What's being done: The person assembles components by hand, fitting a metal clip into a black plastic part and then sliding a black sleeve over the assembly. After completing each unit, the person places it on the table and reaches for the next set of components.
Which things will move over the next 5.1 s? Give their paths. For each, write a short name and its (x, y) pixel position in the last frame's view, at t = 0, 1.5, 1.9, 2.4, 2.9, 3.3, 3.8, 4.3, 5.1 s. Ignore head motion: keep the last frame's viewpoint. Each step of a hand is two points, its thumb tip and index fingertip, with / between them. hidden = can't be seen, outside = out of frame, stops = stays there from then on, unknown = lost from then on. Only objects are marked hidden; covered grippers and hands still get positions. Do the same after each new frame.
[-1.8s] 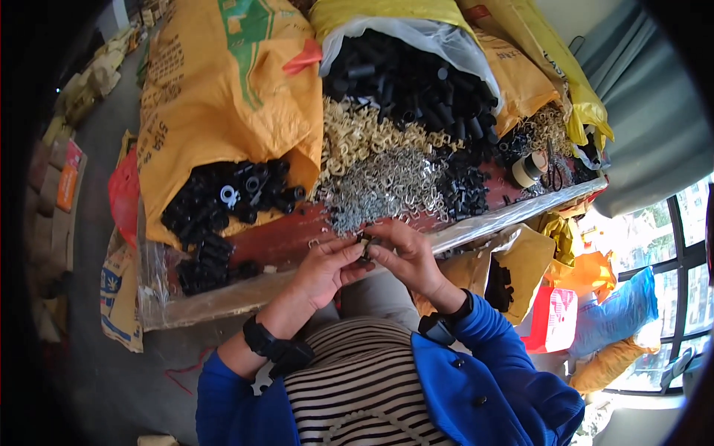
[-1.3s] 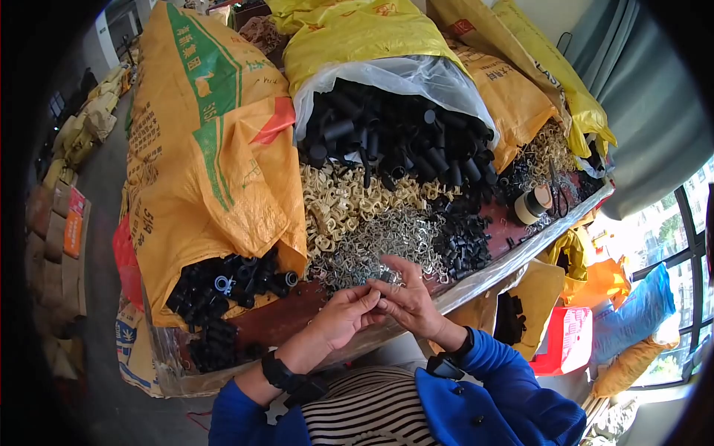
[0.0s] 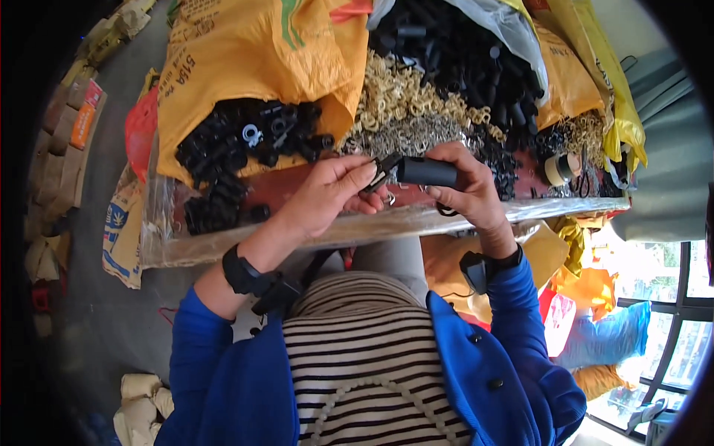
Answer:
black plastic inner part: (383, 171) (391, 185) (385, 185) (378, 158) (381, 156) (388, 174) (370, 177) hidden hidden
black cylindrical sleeve: (427, 172) (426, 196) (425, 201) (412, 165) (413, 161) (423, 182) (401, 195) (405, 179) (464, 234)
left hand: (371, 169)/(381, 178) (398, 186)/(398, 179) (394, 189)/(397, 179) (381, 151)/(386, 145) (386, 151)/(391, 147) (393, 174)/(398, 164) (378, 178)/(379, 163) (391, 178)/(394, 163) (419, 217)/(420, 197)
right hand: (436, 187)/(436, 156) (426, 207)/(426, 193) (428, 213)/(428, 200) (413, 182)/(416, 160) (417, 177)/(417, 155) (428, 195)/(424, 178) (405, 219)/(394, 163) (406, 196)/(385, 155) (462, 246)/(460, 206)

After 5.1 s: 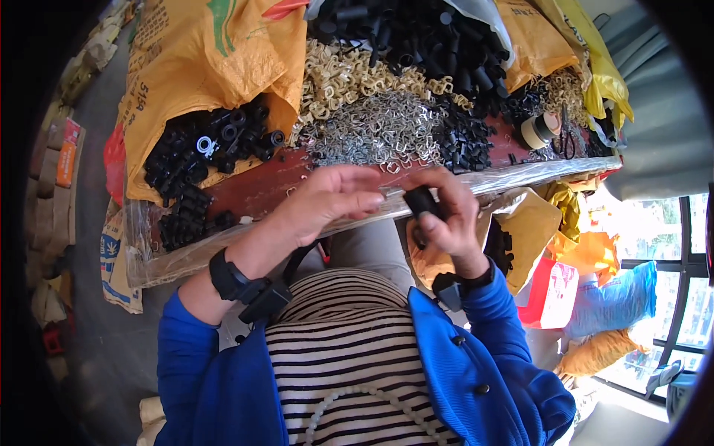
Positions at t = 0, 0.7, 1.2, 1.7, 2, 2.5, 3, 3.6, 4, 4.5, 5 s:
black cylindrical sleeve: (424, 207) (396, 187) hidden hidden hidden hidden hidden hidden hidden hidden hidden
black plastic inner part: hidden hidden hidden (253, 149) (256, 155) (335, 178) (325, 175) (331, 189) (329, 188) (334, 175) (329, 197)
left hand: (372, 195)/(376, 174) (359, 189)/(358, 163) (278, 146)/(277, 125) (253, 151)/(251, 139) (246, 149)/(251, 138) (312, 168)/(332, 185) (313, 172)/(328, 177) (321, 200)/(337, 203) (312, 191)/(329, 191) (322, 182)/(335, 182) (315, 204)/(330, 202)
right hand: (421, 220)/(417, 177) (386, 198)/(394, 157) (509, 223)/(516, 213) (358, 175)/(364, 172) (357, 177)/(363, 173) (342, 198)/(347, 191) (334, 189)/(334, 183) (335, 207)/(336, 201) (388, 166)/(388, 155) (351, 207)/(342, 187) (343, 237)/(331, 211)

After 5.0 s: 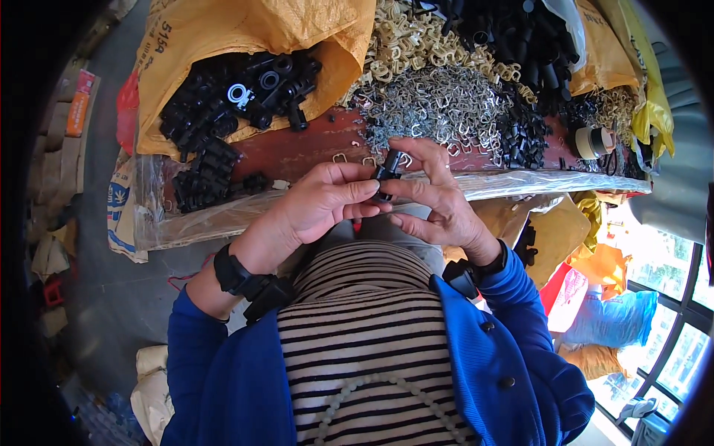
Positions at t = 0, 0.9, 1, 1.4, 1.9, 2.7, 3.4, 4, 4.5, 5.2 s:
black plastic inner part: (387, 175) (387, 158) (387, 160) (383, 175) (382, 167) (384, 169) (383, 167) (387, 188) (374, 178) (382, 145)
left hand: (369, 181)/(385, 179) (374, 158)/(384, 156) (373, 160)/(384, 158) (366, 180)/(378, 175) (366, 171)/(377, 166) (368, 178)/(379, 173) (367, 169)/(379, 167) (368, 186)/(384, 186) (359, 176)/(375, 174) (372, 151)/(382, 155)
right hand: (397, 223)/(389, 192) (391, 184)/(397, 159) (391, 185)/(397, 160) (385, 201)/(391, 186) (382, 195)/(386, 170) (390, 201)/(392, 183) (385, 187)/(389, 163) (392, 218)/(391, 194) (444, 136)/(449, 115) (479, 118)/(478, 114)

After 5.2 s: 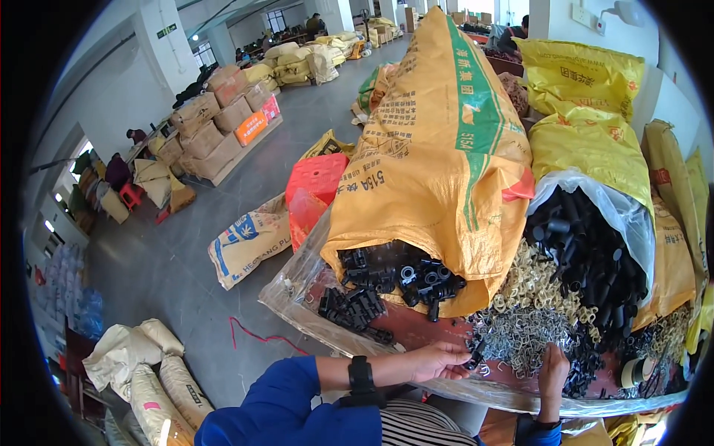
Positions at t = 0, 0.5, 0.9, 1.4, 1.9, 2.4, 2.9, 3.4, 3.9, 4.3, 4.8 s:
black plastic inner part: (476, 353) (472, 340) (464, 336) (467, 336) (468, 348) (468, 346) (462, 368) (462, 352) (457, 343) (456, 347) (464, 347)
U-shaped metal clip: hidden hidden hidden (476, 351) (481, 358) (470, 350) (457, 377) hidden hidden hidden hidden
left hand: (469, 355)/(473, 360) (457, 345)/(466, 347) (451, 340)/(461, 341) (454, 336)/(469, 337) (455, 347)/(467, 350) (455, 347)/(466, 345) (451, 365)/(461, 363) (450, 358)/(457, 356) (448, 344)/(455, 344) (445, 351)/(453, 351) (453, 351)/(459, 351)
right hand: (549, 350)/(550, 346) (499, 350)/(494, 340) (473, 349)/(471, 339) (480, 341)/(473, 342) (484, 354)/(480, 357) (474, 351)/(478, 352) (464, 376)/(469, 375) (489, 347)/(492, 346) (515, 308)/(519, 309) (526, 313)/(529, 317) (519, 336)/(518, 337)

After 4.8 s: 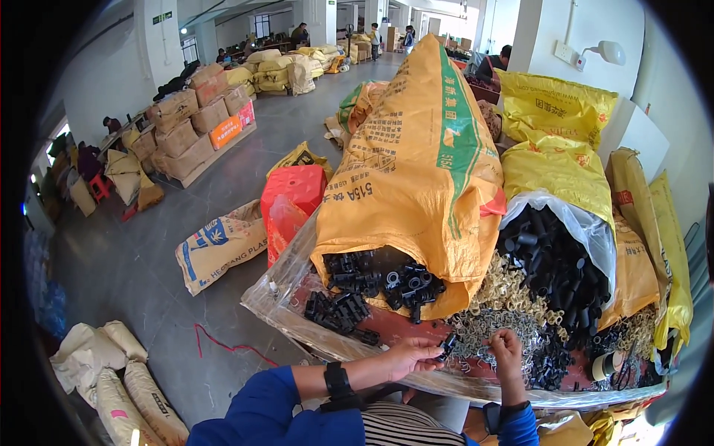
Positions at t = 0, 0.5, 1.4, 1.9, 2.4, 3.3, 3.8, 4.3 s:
beige plastic ring clip: hidden (465, 346) (446, 341) (441, 351) (451, 348) (442, 346) (449, 338) (447, 335)
small black plastic button: hidden hidden hidden hidden hidden hidden (482, 333) (457, 341)
left hand: (438, 349)/(443, 350) (439, 347)/(443, 344) (435, 337)/(440, 341) (438, 348)/(443, 347) (446, 346)/(451, 346) (438, 344)/(443, 346) (443, 335)/(448, 334) (440, 336)/(446, 335)
right hand: (496, 336)/(495, 336) (468, 342)/(468, 346) (454, 337)/(452, 339) (502, 358)/(509, 347) (549, 377)/(554, 375) (556, 369)/(557, 370) (488, 335)/(485, 345) (464, 343)/(460, 351)

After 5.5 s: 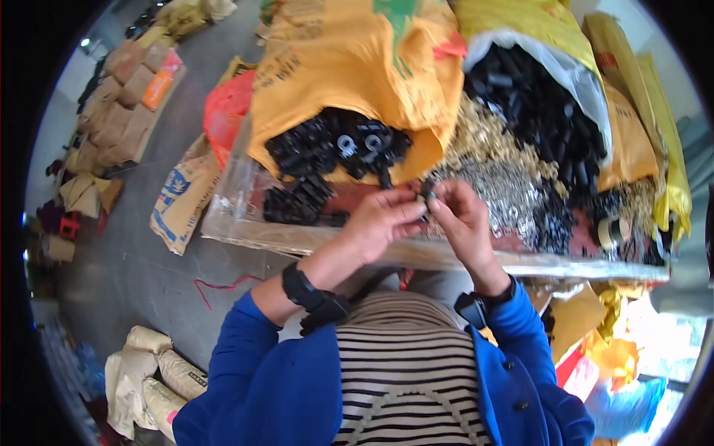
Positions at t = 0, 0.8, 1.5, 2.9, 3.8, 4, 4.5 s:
black plastic inner part: (425, 197) (429, 204) (430, 199) (427, 206) (432, 224) (431, 227) (426, 203)
small black plastic button: (427, 195) (429, 211) hidden hidden hidden hidden hidden
left hand: (415, 203)/(422, 196) (416, 210)/(426, 206) (420, 212)/(425, 201) (416, 207)/(426, 209) (423, 218)/(432, 219) (428, 221)/(435, 227) (420, 205)/(429, 211)
right hand: (432, 202)/(433, 195) (425, 222)/(437, 186) (425, 221)/(439, 183) (436, 213)/(436, 206) (423, 233)/(435, 215) (422, 237)/(434, 219) (501, 177)/(505, 164)

